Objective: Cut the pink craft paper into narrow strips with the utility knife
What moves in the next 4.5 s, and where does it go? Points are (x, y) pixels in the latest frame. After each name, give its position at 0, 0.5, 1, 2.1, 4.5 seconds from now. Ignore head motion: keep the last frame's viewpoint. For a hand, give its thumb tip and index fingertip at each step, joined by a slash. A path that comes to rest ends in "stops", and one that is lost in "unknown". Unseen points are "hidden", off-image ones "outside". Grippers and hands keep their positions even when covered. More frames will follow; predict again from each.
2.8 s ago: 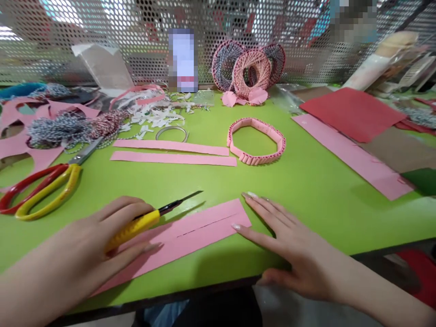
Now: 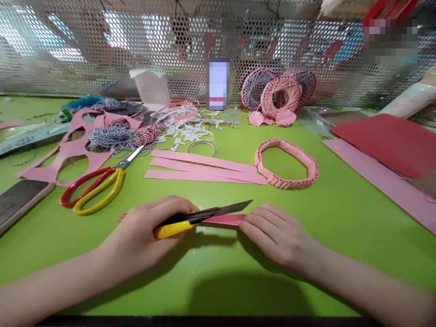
yellow and black utility knife: (191, 221) (162, 234) hidden (174, 224) (169, 222)
wide pink paper strip: (217, 221) (210, 223) (222, 231) (228, 231) (234, 233)
left hand: (187, 225)/(194, 219) (161, 237)/(173, 229) unknown
right hand: (253, 228)/(241, 230) (241, 223)/(231, 214) (253, 221)/(252, 231) (243, 223)/(237, 231) (223, 232)/(233, 228)

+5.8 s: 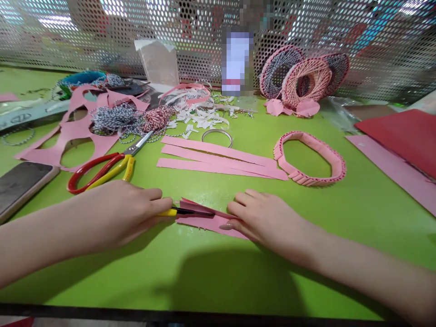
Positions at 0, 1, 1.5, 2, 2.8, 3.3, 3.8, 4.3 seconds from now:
yellow and black utility knife: (167, 212) (143, 209) (118, 190) (132, 203) stops
wide pink paper strip: (249, 231) (245, 231) (253, 218) (282, 240) (266, 269) (267, 272) (267, 304) (279, 277)
left hand: (159, 213)/(153, 224) (136, 207)/(137, 218) (123, 194)/(128, 186) (240, 170)/(224, 196) (251, 218)/(219, 274) (253, 225)/(226, 256) (263, 261)/(248, 280) (247, 203)/(228, 230)
right hand: (224, 225)/(236, 222) (214, 223)/(233, 219) (230, 204)/(245, 215) (251, 186)/(240, 176) (236, 186)/(263, 223) (232, 216)/(260, 236) (237, 225)/(254, 262) (241, 212)/(271, 237)

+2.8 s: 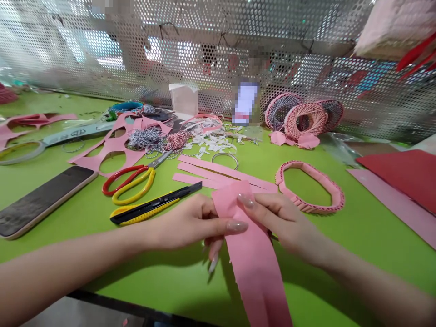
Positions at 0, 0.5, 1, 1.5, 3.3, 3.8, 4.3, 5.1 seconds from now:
wide pink paper strip: (258, 268) (258, 274) (255, 294) (268, 278) (253, 256) (257, 256) (252, 246) (241, 233)
left hand: (249, 227)/(219, 272) (249, 233)/(226, 260) (255, 260)/(242, 277) (246, 213)/(229, 236) (205, 183)/(206, 178) (222, 200)/(206, 198) (221, 187)/(208, 200) (240, 216)/(225, 233)
right hand: (238, 198)/(258, 232) (233, 222)/(256, 246) (236, 228)/(249, 265) (241, 222)/(265, 247) unknown

